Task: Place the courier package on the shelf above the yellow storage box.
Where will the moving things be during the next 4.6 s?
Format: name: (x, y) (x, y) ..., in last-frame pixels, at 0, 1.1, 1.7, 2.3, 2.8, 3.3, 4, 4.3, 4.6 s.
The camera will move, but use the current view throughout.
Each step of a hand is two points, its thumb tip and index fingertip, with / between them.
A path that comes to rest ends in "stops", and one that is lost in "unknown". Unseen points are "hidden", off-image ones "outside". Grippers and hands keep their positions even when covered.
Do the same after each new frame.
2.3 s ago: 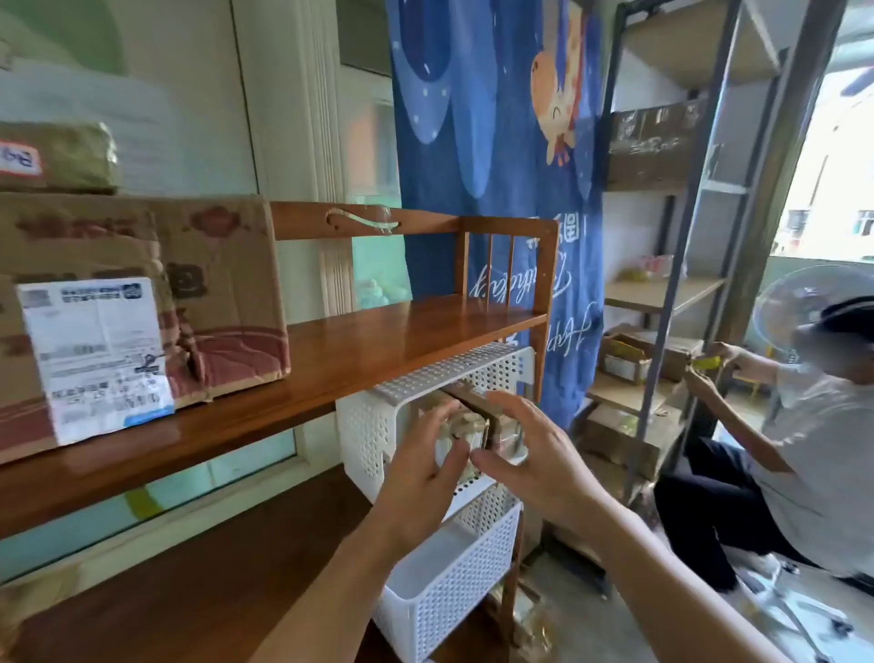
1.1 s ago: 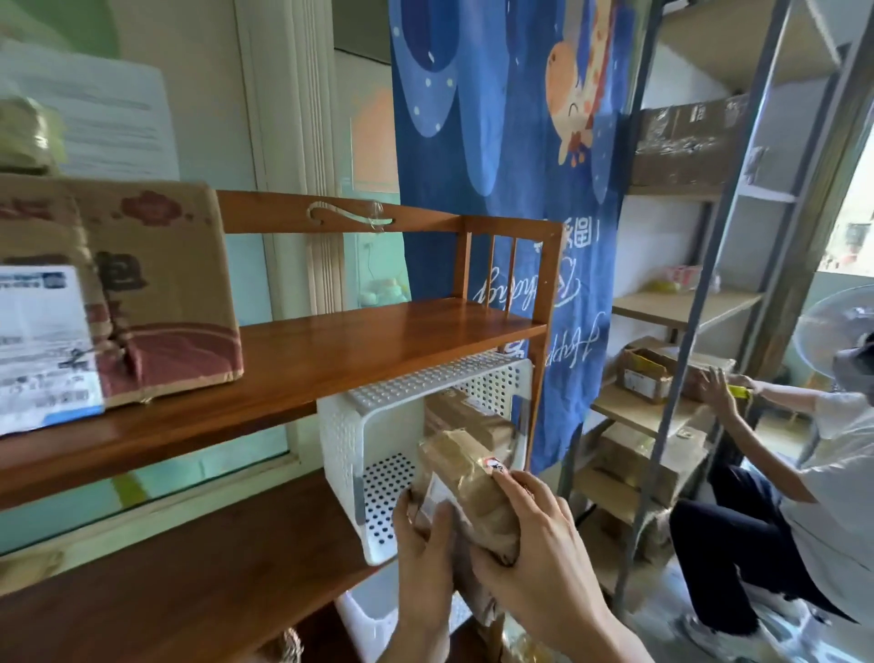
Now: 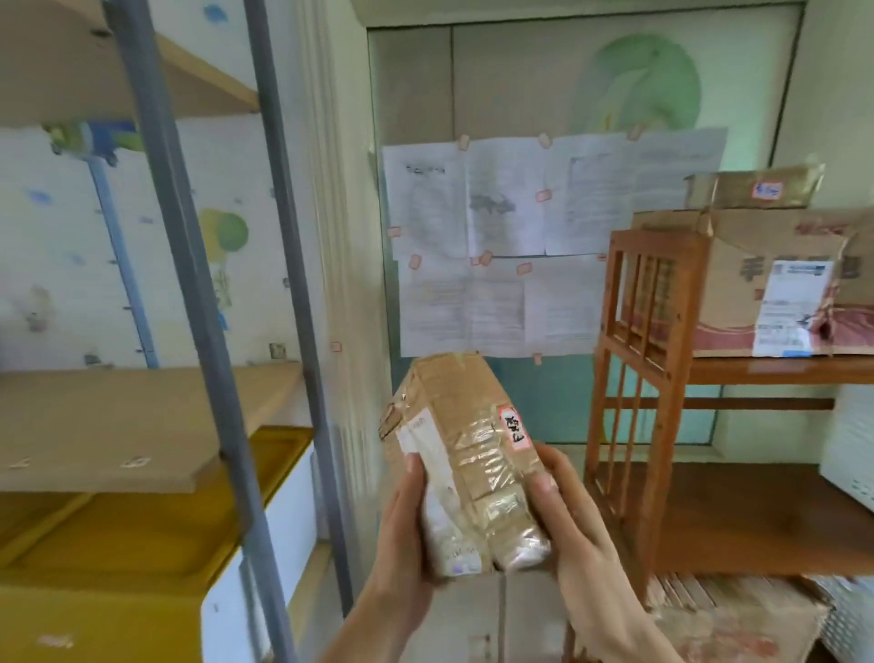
crumpled brown taped package: (464, 462) (449, 423) (450, 455) (267, 451) (81, 402) (100, 407) (93, 407) (73, 407) (73, 407)
left hand: (418, 448)/(473, 440) (440, 484)/(381, 410) (388, 444)/(389, 403) (108, 441)/(158, 410) outside outside outside outside (100, 399)/(201, 297)
right hand: (521, 478)/(503, 453) (511, 441)/(508, 383) (509, 447)/(516, 404) (230, 493)/(259, 406) outside/(53, 411) (26, 425)/(68, 387) (13, 414)/(99, 361) outside/(37, 336) (141, 457)/(266, 306)

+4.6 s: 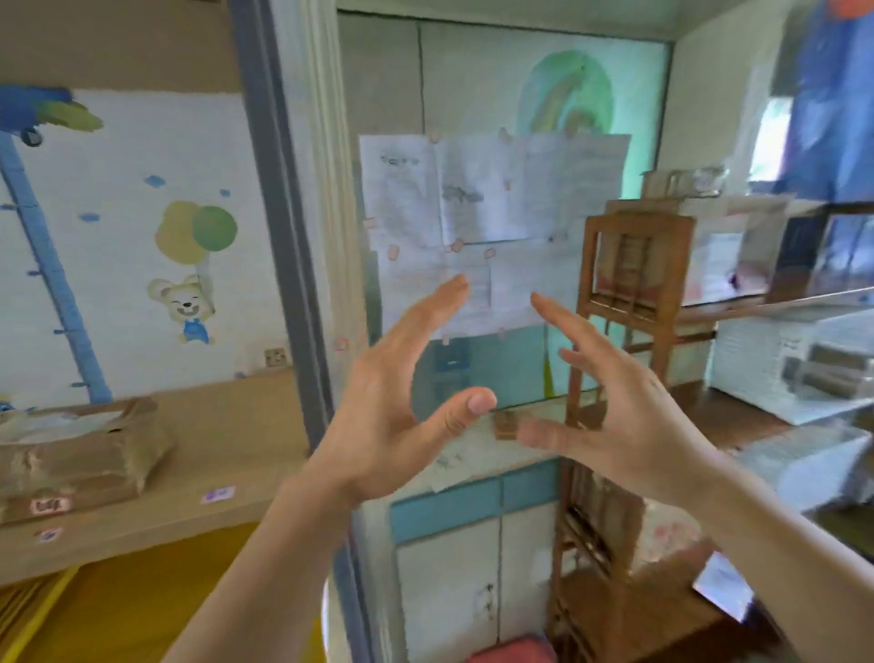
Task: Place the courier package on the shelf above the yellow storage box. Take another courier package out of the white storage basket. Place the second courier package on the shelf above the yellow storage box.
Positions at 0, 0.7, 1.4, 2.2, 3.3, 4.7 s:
small rectangular cardboard package with red-printed tape: hidden outside outside outside (674, 405) (574, 399)
left hand: (496, 376)/(465, 284) outside (870, 332)/(863, 328) outside/(867, 332) (647, 401)/(593, 374) (518, 445)/(460, 387)
right hand: (511, 425)/(532, 286) outside (864, 346)/(868, 339) outside (704, 392)/(716, 376) (636, 422)/(631, 362)

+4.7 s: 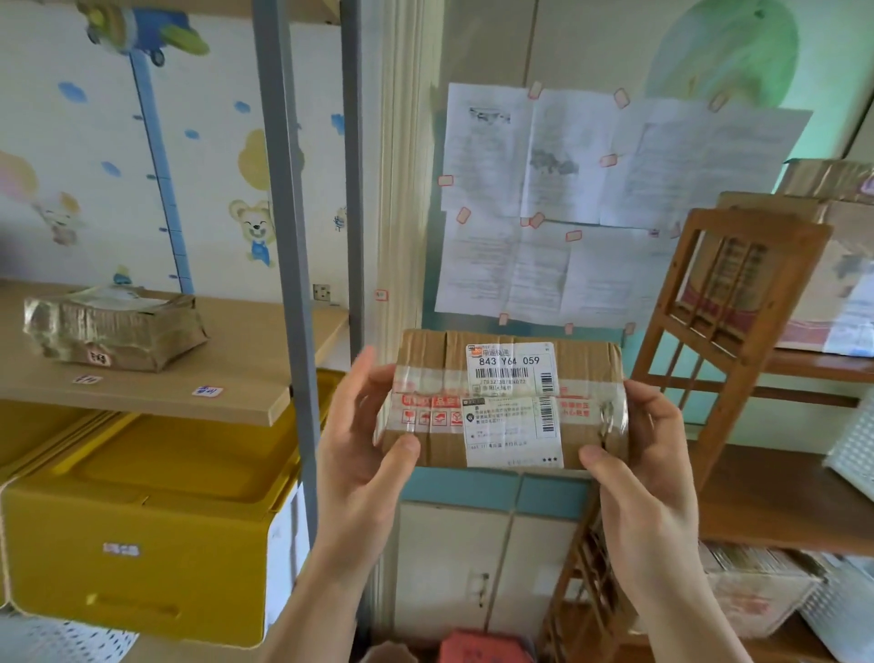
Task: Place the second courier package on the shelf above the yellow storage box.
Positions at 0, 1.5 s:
small rectangular cardboard package with red-printed tape: (505, 403) (189, 297)
left hand: (416, 431)/(384, 353) (139, 299)/(169, 297)
right hand: (586, 456)/(611, 385) (246, 277)/(239, 252)

